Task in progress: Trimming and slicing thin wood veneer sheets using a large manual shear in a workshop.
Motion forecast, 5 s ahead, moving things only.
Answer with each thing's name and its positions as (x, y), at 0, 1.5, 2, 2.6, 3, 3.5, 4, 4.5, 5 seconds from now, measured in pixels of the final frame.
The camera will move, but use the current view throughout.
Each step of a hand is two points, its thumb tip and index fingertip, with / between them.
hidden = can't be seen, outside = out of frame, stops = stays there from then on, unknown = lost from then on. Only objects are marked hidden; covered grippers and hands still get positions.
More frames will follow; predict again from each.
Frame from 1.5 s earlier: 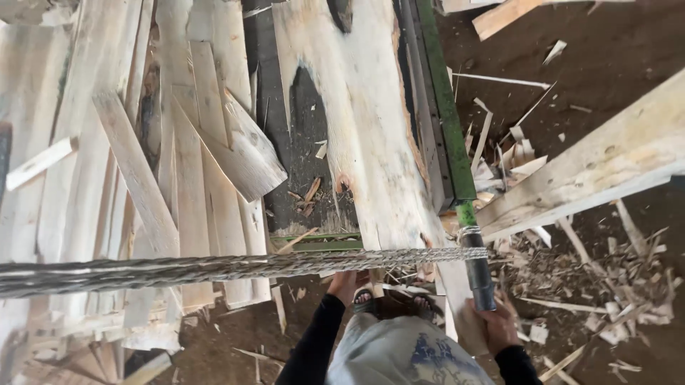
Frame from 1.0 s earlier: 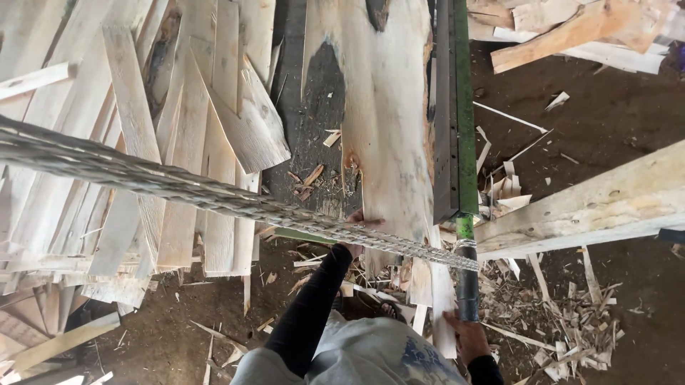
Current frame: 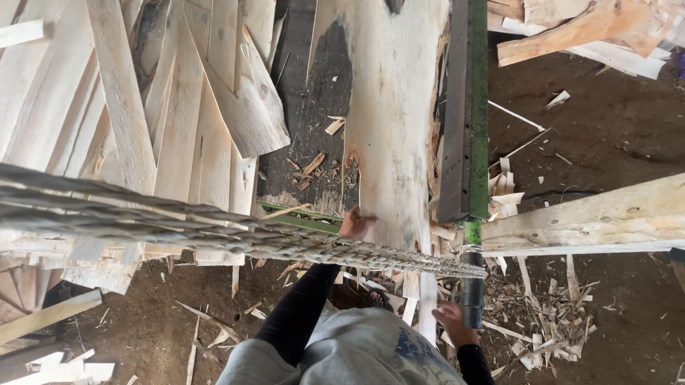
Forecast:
green shear blade arm with handle: (471, 150) (466, 143) (465, 137) (444, 155) (472, 147) (474, 158) stops
wide veneer sheet with dark knot: (392, 123) (395, 112) (399, 106) (388, 108) (392, 114) (391, 123) (389, 128) (392, 120) (405, 110)
narrow bark-edged veneer offcut: hidden hidden hidden hidden (434, 220) (416, 243) (419, 258) (500, 205) (517, 174)
left hand: (376, 220)/(373, 206) (380, 192)/(375, 173) (383, 180)/(373, 163) (375, 180)/(376, 172) (367, 190)/(367, 180) (374, 183)/(372, 173) (373, 180)/(373, 169) (351, 167)/(350, 157) (433, 181)/(407, 150)
right hand: (436, 310)/(440, 303) (454, 271)/(465, 252) (456, 261)/(467, 236) (435, 270)/(443, 255) (455, 260)/(462, 247) (404, 263)/(423, 245) (420, 306)/(424, 301) (485, 275)/(485, 279) (497, 224)/(507, 210)

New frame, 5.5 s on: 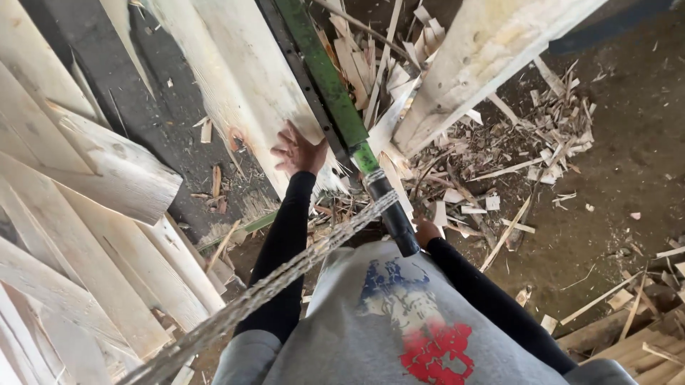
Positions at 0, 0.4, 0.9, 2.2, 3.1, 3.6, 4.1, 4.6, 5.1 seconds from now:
wide veneer sheet with dark knot: (248, 75) (250, 82) (252, 84) (238, 63) (213, 105) (234, 65) (236, 56) (229, 90) (253, 113)
orange-stained veneer strip: (392, 171) (392, 171) (371, 118) (372, 99) (135, 102) (131, 186) stops
left hand: (331, 138)/(284, 121) (330, 135)/(295, 121) (329, 137)/(296, 125) (322, 147)/(296, 131) (148, 174)/(122, 148) (309, 136)/(271, 126) (313, 114)/(293, 109) (228, 135)/(220, 121) (280, 203)/(277, 203)
right hand: (406, 233)/(412, 220) (422, 212)/(416, 214) (399, 166)/(404, 159) (422, 190)/(421, 190) (379, 188)/(372, 161) (423, 203)/(420, 200) (445, 240)/(444, 239) unknown

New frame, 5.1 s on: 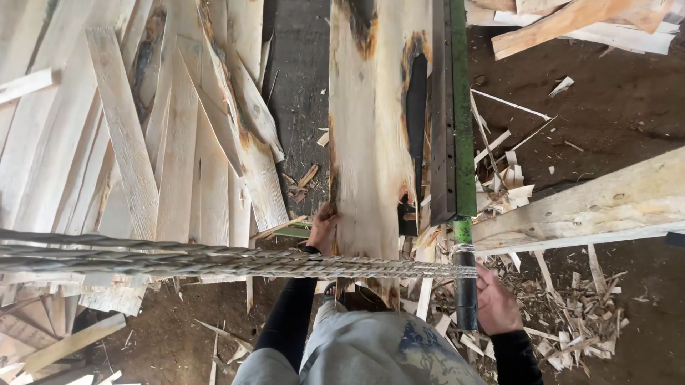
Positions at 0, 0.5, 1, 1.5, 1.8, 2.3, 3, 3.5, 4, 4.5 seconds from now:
green shear blade arm with handle: (458, 150) (448, 152) (440, 152) (448, 151) (450, 141) (432, 163) (449, 150) (452, 163) (445, 158) (452, 152)
wide veneer sheet with dark knot: (369, 139) (375, 134) (383, 140) (387, 150) (382, 149) (378, 145) (353, 154) (340, 155) (303, 142) (267, 76)
left hand: (343, 215)/(338, 214) (348, 210)/(340, 188) (356, 218)/(350, 196) (356, 217)/(351, 198) (356, 201)/(357, 185) (355, 196)/(355, 180) (297, 209)/(300, 195) (307, 184)/(308, 172) (266, 202)/(266, 193) (350, 144)/(343, 143)
right hand: (492, 270)/(464, 265) (433, 278)/(441, 259) (430, 274)/(441, 255) (436, 271)/(445, 253) (452, 265)/(459, 249) (426, 271)/(434, 256) (440, 272)/(448, 254) (444, 272)/(448, 258) (443, 272)/(442, 251) (446, 268)/(449, 248)

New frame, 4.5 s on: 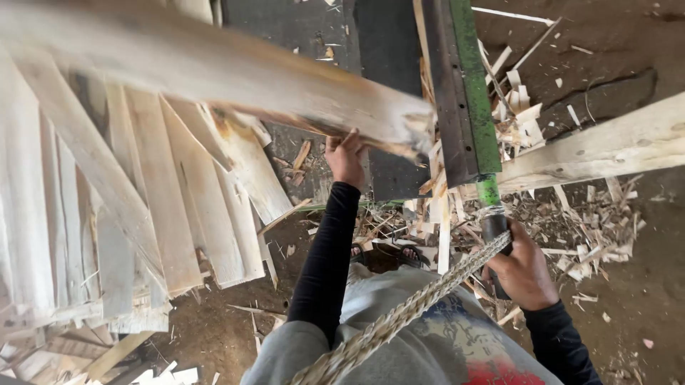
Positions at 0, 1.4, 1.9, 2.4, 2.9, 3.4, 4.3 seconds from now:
green shear blade arm with handle: (471, 118) (462, 118) (463, 105) (463, 106) (468, 109) (469, 111) (467, 104)
wide veneer sheet with dark knot: (230, 70) (227, 133) (312, 98) (332, 143) (279, 125) (301, 154) (246, 146)
left hand: (347, 130)/(339, 129) (304, 136)/(307, 139) (305, 146)/(307, 140) (301, 171)/(293, 160) (251, 163)/(251, 146) (263, 182)/(263, 165) (258, 162)/(269, 155)
right hand: (487, 255)/(486, 231) (472, 243)/(479, 225) (478, 245)/(485, 230) (479, 247)/(488, 233) (485, 248)/(491, 233) (478, 247)/(486, 239) (473, 239)/(484, 232)

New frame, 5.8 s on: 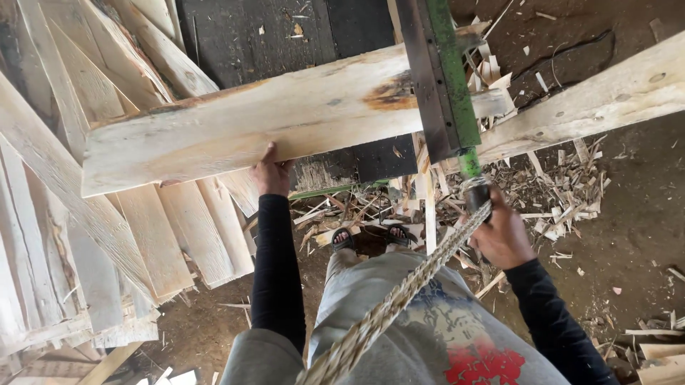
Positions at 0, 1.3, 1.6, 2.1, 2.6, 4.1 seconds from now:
green shear blade arm with handle: (449, 96) (449, 89) (451, 96) (457, 92) (437, 99) (431, 99)
wide veneer sheet with dark knot: (278, 120) (251, 108) (315, 85) (343, 70) (359, 54) (346, 68)
left hand: (269, 144)/(275, 143) (266, 115)/(267, 110) (306, 123)/(296, 117) (336, 154)/(316, 130) (344, 128)/(325, 105) (327, 153)/(328, 147)
right hand: (462, 218)/(471, 203) (466, 228)/(468, 206) (459, 229)/(464, 208) (470, 228)/(464, 218) (456, 227)/(462, 201) (444, 224)/(458, 212)

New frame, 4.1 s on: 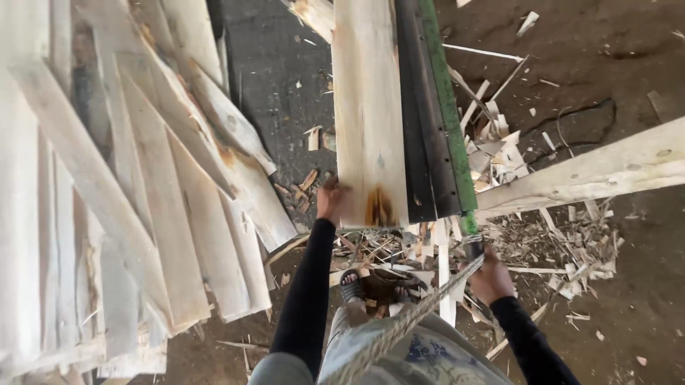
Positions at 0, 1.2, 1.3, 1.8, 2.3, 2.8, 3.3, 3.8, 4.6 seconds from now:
wide veneer sheet with dark knot: (369, 112) (347, 189) (338, 198) (355, 185) (367, 182) (370, 187) (377, 187) (392, 166) (369, 178)
left hand: (347, 189)/(348, 183) (341, 270)/(326, 243) (324, 254)/(305, 225) (336, 274)/(321, 234) (321, 224)/(336, 230) (352, 238)/(345, 219) (355, 199)/(349, 181) (376, 220)/(361, 199) (329, 141)/(319, 135)
right hand: (461, 264)/(475, 253) (408, 312)/(404, 293) (405, 313)/(401, 297) (383, 288)/(387, 267) (408, 281)/(405, 263) (415, 254)/(415, 236) (421, 248)/(421, 233) (434, 237)/(433, 233) (424, 259)/(426, 240)

